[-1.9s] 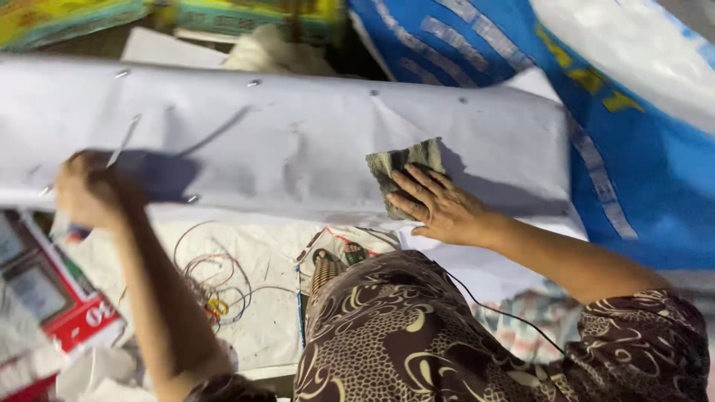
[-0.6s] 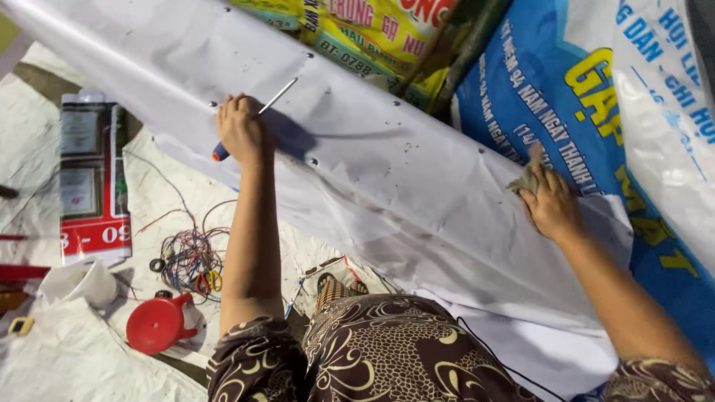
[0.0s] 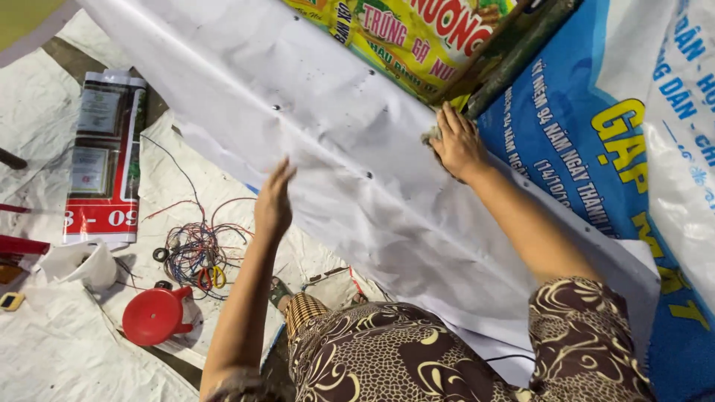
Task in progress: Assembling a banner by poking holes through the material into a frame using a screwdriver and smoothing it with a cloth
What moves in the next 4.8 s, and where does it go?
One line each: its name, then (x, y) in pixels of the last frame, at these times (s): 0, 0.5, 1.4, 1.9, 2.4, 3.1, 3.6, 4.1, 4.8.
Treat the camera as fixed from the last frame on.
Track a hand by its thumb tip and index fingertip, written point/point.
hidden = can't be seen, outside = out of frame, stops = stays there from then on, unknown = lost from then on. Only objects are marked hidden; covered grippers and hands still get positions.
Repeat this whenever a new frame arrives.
screwdriver with blue and orange handle: hidden hidden (203, 334) (224, 357) (185, 335) hidden hidden (143, 237) (133, 231)
gray-green cloth rag: (438, 134) (374, 102) (325, 58) (254, 20) (253, 46) (237, 26) (348, 49) (364, 151) (230, 119)
left hand: (280, 188)/(293, 173) (223, 362)/(225, 358) (207, 337)/(215, 332) (231, 357)/(235, 351) (192, 334)/(199, 330) (152, 289)/(157, 282) (164, 295)/(168, 296) (140, 244)/(152, 245) (130, 239)/(148, 239)
right hand: (431, 143)/(438, 112) (354, 89)/(348, 71) (313, 60)/(301, 40) (240, 31)/(220, 11) (245, 41)/(240, 12) (239, 25)/(229, 21) (340, 24)/(344, 38) (369, 145)/(385, 125) (201, 146)/(219, 110)

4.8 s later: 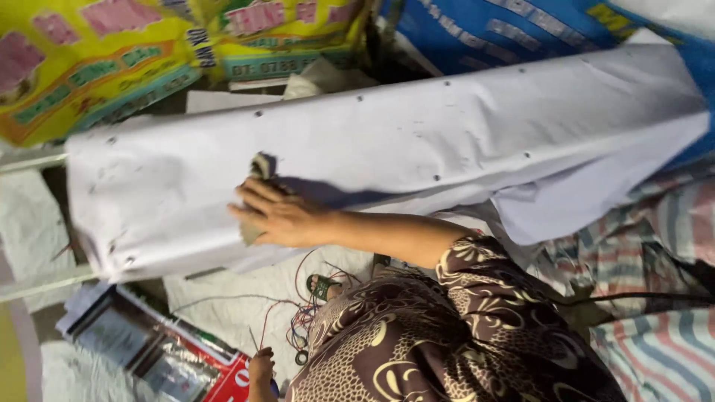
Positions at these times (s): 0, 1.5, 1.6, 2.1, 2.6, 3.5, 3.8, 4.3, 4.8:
screwdriver with blue and orange handle: (260, 352) (288, 347) (284, 330) (310, 285) (418, 224) outside outside outside outside
gray-green cloth rag: (258, 195) (485, 127) (423, 162) (336, 183) (335, 187) (251, 189) (281, 175) (290, 175) (304, 167)
left hand: (267, 356)/(274, 343) (294, 344)/(297, 339) (299, 330)/(296, 329) (312, 267)/(325, 255) (388, 252)/(393, 232) (260, 213)/(247, 204) (280, 191)/(274, 190) (289, 197)/(282, 195) (299, 191)/(292, 185)
right hand: (258, 240)/(235, 201) (479, 126)/(467, 121) (421, 159)/(406, 158) (344, 217)/(339, 184) (441, 277)/(440, 235) outside outside outside outside

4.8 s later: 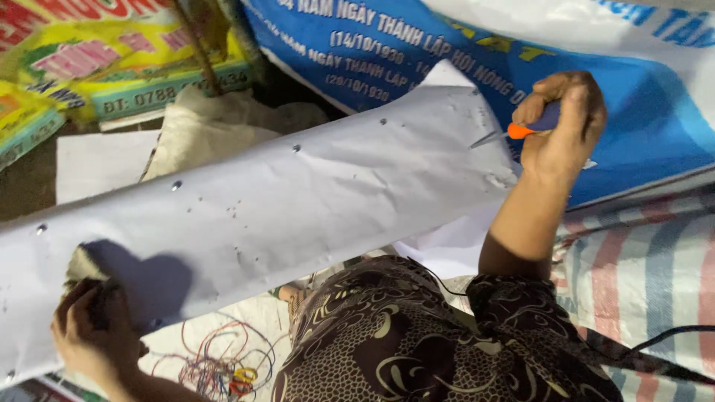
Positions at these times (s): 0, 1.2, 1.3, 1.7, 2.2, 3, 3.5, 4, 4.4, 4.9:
screwdriver with blue and orange handle: (516, 131) (464, 122) (441, 138) (478, 138) (424, 184) (494, 197) (615, 208) (620, 178) (544, 151) (584, 167)
gray-green cloth rag: (92, 281) (93, 265) (93, 265) (95, 266) (93, 267) (190, 233) (496, 144) (440, 141) (205, 197) (398, 127)
left hand: (112, 294)/(96, 291) (122, 278)/(109, 282) (123, 279)/(109, 281) (127, 278)/(110, 278) (125, 277)/(109, 277) (218, 262)/(194, 216) (487, 184)/(504, 152) (426, 176)/(450, 145) (238, 215)/(192, 186) (445, 180)/(402, 115)
right hand: (577, 88)/(543, 94) (494, 108)/(486, 110) (484, 120)/(475, 124) (510, 114)/(502, 123) (490, 178)/(474, 174) (562, 199)/(526, 205) outside/(695, 210) outside/(688, 176) (629, 142)/(597, 137) (647, 154)/(632, 159)

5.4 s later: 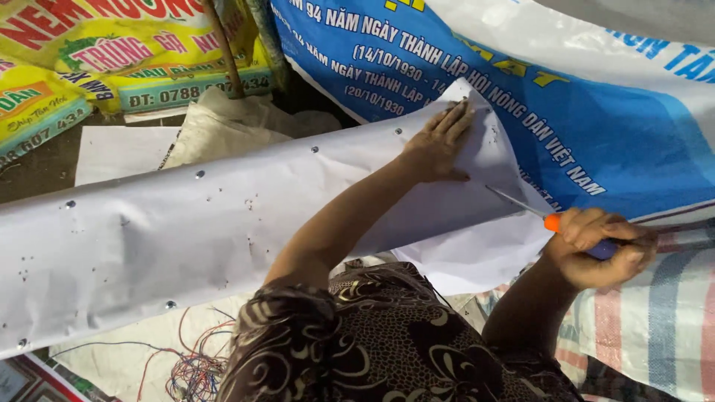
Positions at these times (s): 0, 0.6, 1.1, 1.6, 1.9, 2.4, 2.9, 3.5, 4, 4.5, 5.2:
screwdriver with blue and orange handle: (553, 222) (560, 107) (575, 157) (569, 173) (570, 178) (571, 175) (570, 150) (574, 143) (583, 130) (584, 33) (563, 22)
gray-green cloth rag: (452, 116) (248, 219) (131, 255) (153, 235) (160, 232) (170, 234) (173, 230) (174, 234) (151, 240) (151, 264) (153, 263)
left hand: (468, 180)/(470, 123) (279, 298)/(277, 223) (163, 293)/(143, 269) (187, 261)/(169, 247) (200, 251)/(177, 242) (206, 246)/(186, 237) (206, 243)/(190, 234) (208, 243)/(188, 235) (165, 245)/(156, 242) (166, 277)/(161, 274) (162, 280)/(162, 277)
right hand: (638, 255)/(610, 233) (640, 69)/(616, 77) (690, 141)/(644, 139) (654, 150)/(619, 152) (651, 158)/(619, 158) (646, 150)/(613, 150) (636, 118)/(636, 97) (606, 106)/(648, 110) (657, 96)/(625, 79) outside outside

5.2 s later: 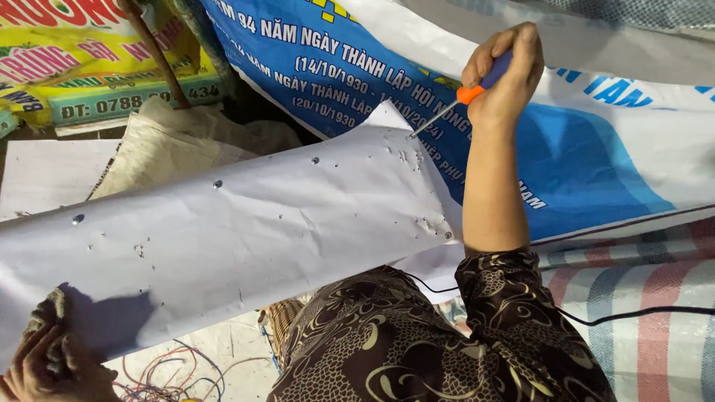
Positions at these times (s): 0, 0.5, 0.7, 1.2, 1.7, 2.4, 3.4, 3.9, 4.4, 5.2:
screwdriver with blue and orange handle: (467, 94) (442, 92) (437, 91) (428, 87) (411, 106) (285, 144) (289, 134) (271, 141) (262, 142) (245, 144)
left hand: (63, 343)/(62, 340) (60, 333)/(59, 335) (57, 338)/(59, 334) (51, 337)/(52, 334) (57, 331)/(61, 326) (77, 328)/(68, 332) stops
right hand: (532, 37)/(500, 58) (467, 39)/(465, 41) (478, 43)/(460, 39) (443, 55)/(460, 34) (439, 61)/(447, 47) (265, 81)/(279, 100) (279, 66)/(290, 89) (253, 105)/(249, 85) (259, 98)/(240, 108) (226, 113)/(229, 73)

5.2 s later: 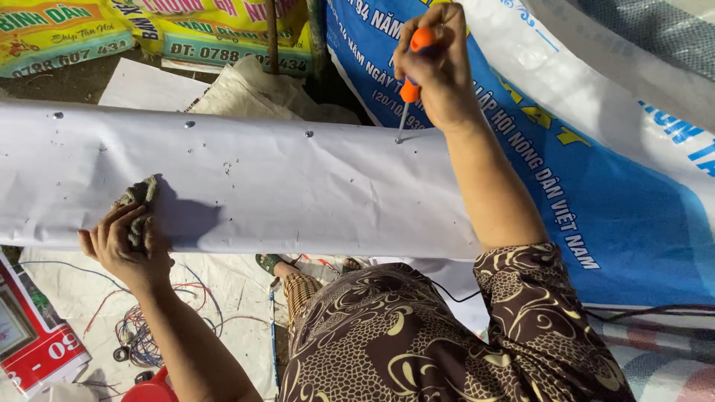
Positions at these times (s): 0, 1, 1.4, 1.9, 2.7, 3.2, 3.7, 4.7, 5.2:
screwdriver with blue and orange handle: (410, 92) (411, 94) (409, 94) (417, 93) (415, 97) (318, 109) (324, 105) (320, 86) (384, 78)
gray-green cloth rag: (139, 207) (134, 206) (133, 205) (134, 206) (134, 207) (142, 217) (139, 219) (164, 220) (42, 195)
left hand: (151, 217)/(145, 213) (149, 214)/(141, 214) (146, 217)/(140, 214) (144, 216)/(142, 213) (148, 214)/(140, 206) (160, 224)/(152, 217) (157, 224)/(149, 220) (179, 227)/(175, 226) (34, 182)/(29, 198)
right hand: (419, 56)/(424, 25) (428, 63)/(418, 32) (424, 59)/(409, 18) (424, 49)/(421, 36) (454, 28)/(445, 40) (324, 50)/(324, 58) (340, 42)/(333, 57) (327, 25)/(319, 24) (378, 35)/(394, 22)

